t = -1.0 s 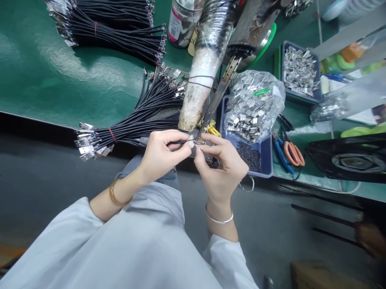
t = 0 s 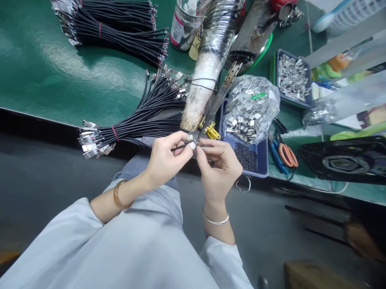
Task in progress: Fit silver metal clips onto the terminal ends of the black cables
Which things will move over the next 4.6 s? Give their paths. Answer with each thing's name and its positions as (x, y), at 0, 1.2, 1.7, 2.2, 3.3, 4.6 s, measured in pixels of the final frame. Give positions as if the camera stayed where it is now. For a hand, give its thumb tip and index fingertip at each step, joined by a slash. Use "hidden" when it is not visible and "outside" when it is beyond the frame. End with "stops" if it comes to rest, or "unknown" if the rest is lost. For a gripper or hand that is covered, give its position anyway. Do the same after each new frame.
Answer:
black cable: (179, 147) (174, 157) (175, 155) (177, 153) (177, 155) (179, 143)
silver metal clip: (198, 144) (192, 157) (194, 169) hidden (191, 155) (196, 142)
left hand: (191, 146)/(191, 148) (185, 160)/(186, 163) (183, 167)/(183, 177) (197, 155)/(187, 157) (191, 157)/(184, 162) (193, 144)/(193, 149)
right hand: (197, 147)/(198, 153) (194, 156)/(195, 166) (219, 138)/(222, 140) (232, 141)/(231, 147) (198, 152)/(196, 148) (201, 143)/(199, 148)

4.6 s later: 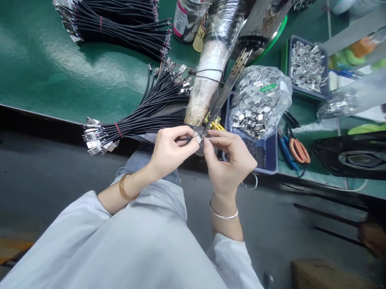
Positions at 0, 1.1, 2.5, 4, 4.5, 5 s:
black cable: (183, 139) (175, 158) hidden hidden hidden hidden
silver metal clip: (200, 137) (191, 153) hidden hidden hidden hidden
thin silver solder wire: (256, 182) hidden (243, 186) (254, 183) stops
left hand: (198, 139)/(197, 145) (189, 156)/(190, 161) (193, 150)/(188, 157) (193, 152)/(193, 154) stops

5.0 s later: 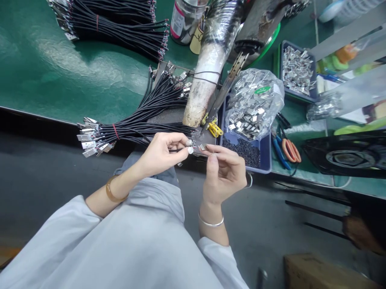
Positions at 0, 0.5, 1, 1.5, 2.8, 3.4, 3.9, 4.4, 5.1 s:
black cable: (176, 150) (177, 146) (177, 145) (176, 144) (179, 140) (178, 140) (178, 144) (178, 143) (179, 139)
silver metal clip: (202, 148) (205, 142) (196, 149) (199, 142) (200, 141) (200, 140) (201, 143) (202, 140) (202, 138)
left hand: (192, 152)/(191, 154) (195, 147)/(193, 151) (194, 148)/(194, 150) (196, 144)/(195, 150) (198, 139)/(198, 144) (198, 140)/(198, 144) (194, 145)/(196, 149) (193, 143)/(196, 148) (197, 140)/(198, 144)
right hand: (209, 154)/(211, 156) (210, 152)/(210, 153) (199, 159)/(201, 161) (202, 150)/(203, 153) (200, 144)/(200, 148) (199, 144)/(198, 147) (205, 144)/(204, 144) (201, 146)/(201, 149) (202, 142)/(201, 148)

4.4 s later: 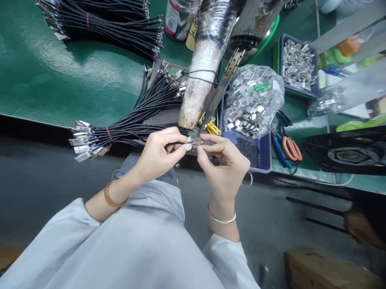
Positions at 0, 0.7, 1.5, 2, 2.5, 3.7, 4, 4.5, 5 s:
black cable: (174, 145) (175, 141) (174, 142) (175, 143) (175, 142) (175, 145) (174, 148) (177, 154) (173, 166)
silver metal clip: (199, 141) (199, 139) (199, 140) (199, 140) (200, 140) (199, 138) (198, 142) (201, 146) (196, 179)
left hand: (190, 145)/(193, 150) (193, 142)/(194, 146) (191, 142)/(192, 141) (191, 141)/(193, 143) (189, 141)/(193, 143) (188, 140)/(196, 141) (186, 142)/(195, 145) (186, 152)/(188, 159) (192, 177)/(187, 180)
right hand: (197, 147)/(197, 151) (199, 144)/(197, 150) (196, 143)/(196, 148) (197, 144)/(198, 151) (198, 144)/(197, 150) (197, 139)/(196, 146) (195, 146)/(193, 152) (197, 151)/(195, 158) (230, 138)/(234, 143)

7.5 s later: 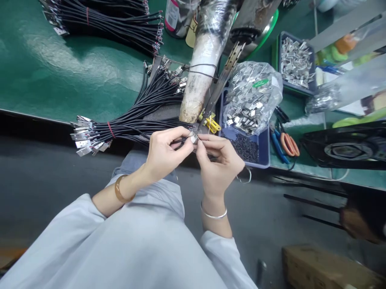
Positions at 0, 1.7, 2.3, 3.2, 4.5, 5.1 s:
black cable: (179, 140) (160, 154) hidden hidden hidden hidden
silver metal clip: (195, 137) (175, 151) hidden hidden hidden hidden
silver metal clip: hidden hidden hidden (233, 133) (193, 147) (191, 147)
thin silver solder wire: (250, 175) (249, 136) (237, 178) (237, 177) (249, 178) (245, 178)
left hand: (192, 138)/(194, 143) (176, 155)/(175, 156) (179, 144)/(178, 148) (190, 145)/(186, 140) (202, 157)/(187, 155) (203, 159)/(185, 156)
right hand: (198, 141)/(198, 144) (253, 162)/(255, 154) (231, 132)/(235, 133) (233, 135)/(237, 140) (194, 151)/(190, 149) (191, 151)/(187, 150)

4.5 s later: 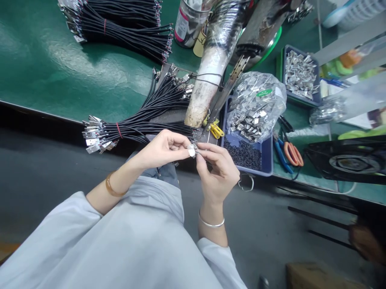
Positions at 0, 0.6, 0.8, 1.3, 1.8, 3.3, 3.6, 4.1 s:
black cable: (157, 169) (154, 170) (154, 170) (156, 169) (157, 169) (180, 143) (181, 139) (183, 139)
silver metal clip: (197, 150) (195, 150) (195, 150) (195, 151) (194, 150) (201, 139) stops
left hand: (206, 160)/(190, 158) (207, 162)/(189, 159) (206, 164)/(190, 159) (204, 166)/(189, 160) (199, 165)/(188, 163) (197, 144)/(195, 147) (197, 141)/(196, 145) (196, 141)/(197, 147)
right hand: (198, 154)/(194, 152) (195, 154)/(191, 152) (195, 154)/(192, 153) (194, 156)/(192, 154) (195, 156)/(193, 156) (202, 148)/(203, 152) (202, 144)/(200, 150) (199, 146)/(196, 152)

